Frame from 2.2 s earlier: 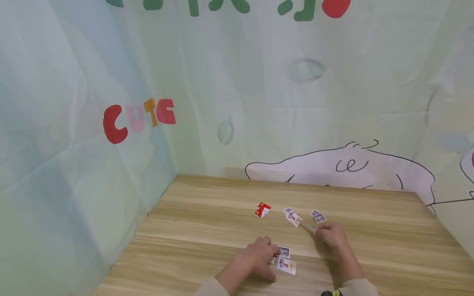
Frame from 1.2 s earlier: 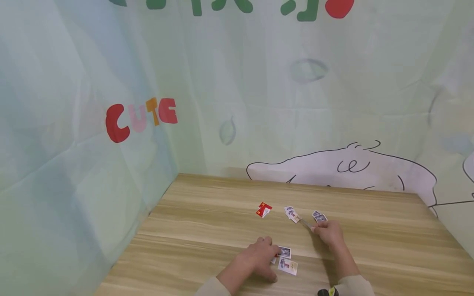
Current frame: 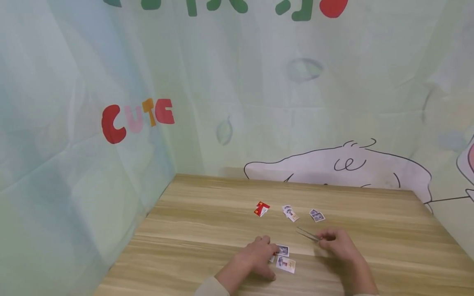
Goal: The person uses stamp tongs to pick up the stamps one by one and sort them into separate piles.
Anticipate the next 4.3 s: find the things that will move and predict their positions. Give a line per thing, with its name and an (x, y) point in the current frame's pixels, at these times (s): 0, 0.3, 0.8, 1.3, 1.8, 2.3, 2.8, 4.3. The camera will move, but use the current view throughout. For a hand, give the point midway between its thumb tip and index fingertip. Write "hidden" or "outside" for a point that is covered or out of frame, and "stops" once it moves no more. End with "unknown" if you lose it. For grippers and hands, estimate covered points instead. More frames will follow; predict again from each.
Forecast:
metal stamp tongs: (309, 234) (312, 241) (310, 246) (307, 251) (304, 254) (301, 252) (300, 252) (313, 249)
dark blue stamp with white border: (283, 251) (283, 251) (283, 251) (283, 251) (283, 251) (283, 251) (282, 249) (296, 243)
right hand: (308, 239) (308, 242) (308, 247) (305, 252) (302, 254) (297, 252) (296, 252) (309, 250)

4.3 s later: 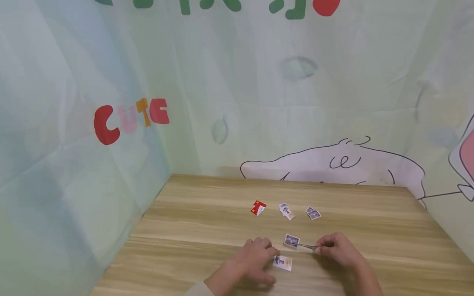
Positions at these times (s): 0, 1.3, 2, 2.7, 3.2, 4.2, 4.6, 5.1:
metal stamp tongs: (309, 247) (322, 235) (329, 228) (334, 224) (334, 223) (336, 228) (337, 230) (334, 235)
dark blue stamp with white border: (292, 241) (305, 226) (313, 219) (320, 216) stops
left hand: (268, 265) (265, 275) (265, 276) (264, 276) (264, 276) (264, 275) (264, 272) (263, 270)
right hand: (305, 248) (319, 237) (325, 231) (331, 226) (330, 226) (333, 232) (333, 236) (331, 239)

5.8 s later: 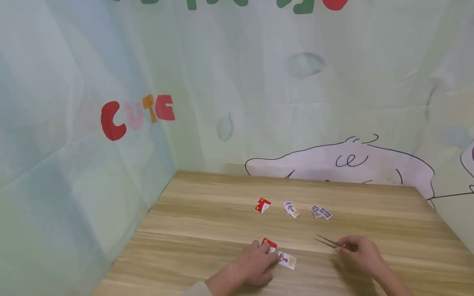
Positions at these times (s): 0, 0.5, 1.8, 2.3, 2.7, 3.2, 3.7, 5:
metal stamp tongs: (329, 242) (322, 251) (307, 263) (306, 265) (305, 266) (308, 266) (311, 261) (314, 238)
cream illustrated stamp: (287, 260) (287, 260) (287, 260) (286, 258) (288, 258) (290, 257) (291, 254) (295, 228)
left hand: (267, 265) (267, 263) (267, 265) (267, 265) (265, 263) (265, 264) (260, 262) (256, 256)
right hand: (326, 246) (319, 255) (305, 266) (303, 265) (304, 266) (307, 267) (309, 264) (311, 240)

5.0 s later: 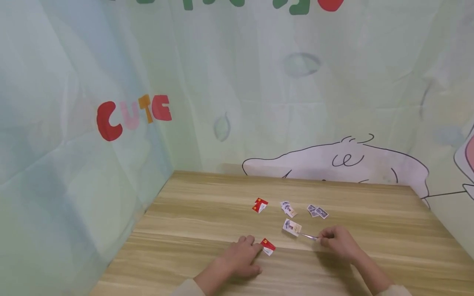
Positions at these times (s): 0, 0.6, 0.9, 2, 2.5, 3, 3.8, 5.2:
metal stamp tongs: (311, 238) (302, 226) (300, 224) (305, 223) (306, 222) (310, 225) (306, 237) (296, 246)
cream illustrated stamp: (292, 228) (286, 216) (285, 214) (291, 214) stops
right hand: (308, 239) (300, 229) (298, 226) (303, 225) (305, 226) (307, 229) (303, 240) (294, 248)

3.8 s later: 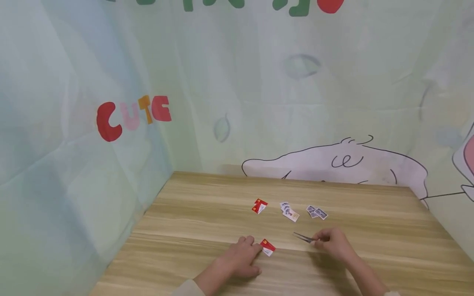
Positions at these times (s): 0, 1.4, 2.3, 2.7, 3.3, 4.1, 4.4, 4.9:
metal stamp tongs: (305, 238) (295, 247) (291, 249) (288, 249) (286, 250) (284, 250) (284, 249) (287, 248)
right hand: (303, 241) (293, 249) (289, 250) (286, 250) stops

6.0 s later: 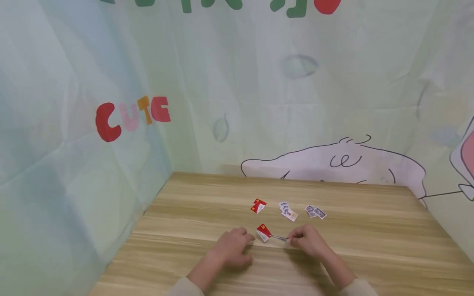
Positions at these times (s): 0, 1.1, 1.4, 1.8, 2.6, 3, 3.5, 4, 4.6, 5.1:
metal stamp tongs: (281, 238) (278, 222) (278, 220) (276, 215) (272, 211) (273, 210) (276, 211) (282, 215) (290, 224) (297, 231)
red and white stamp: (264, 233) (264, 219) (264, 215) (264, 211) (258, 209) stops
left hand: (244, 246) (242, 231) (241, 228) (239, 224) (237, 221) (237, 220) (235, 223) (234, 224) (228, 230) (228, 234)
right hand: (279, 239) (275, 224) (274, 221) (273, 216) (268, 214) (270, 213) (273, 218) (281, 223) (287, 231) (295, 238)

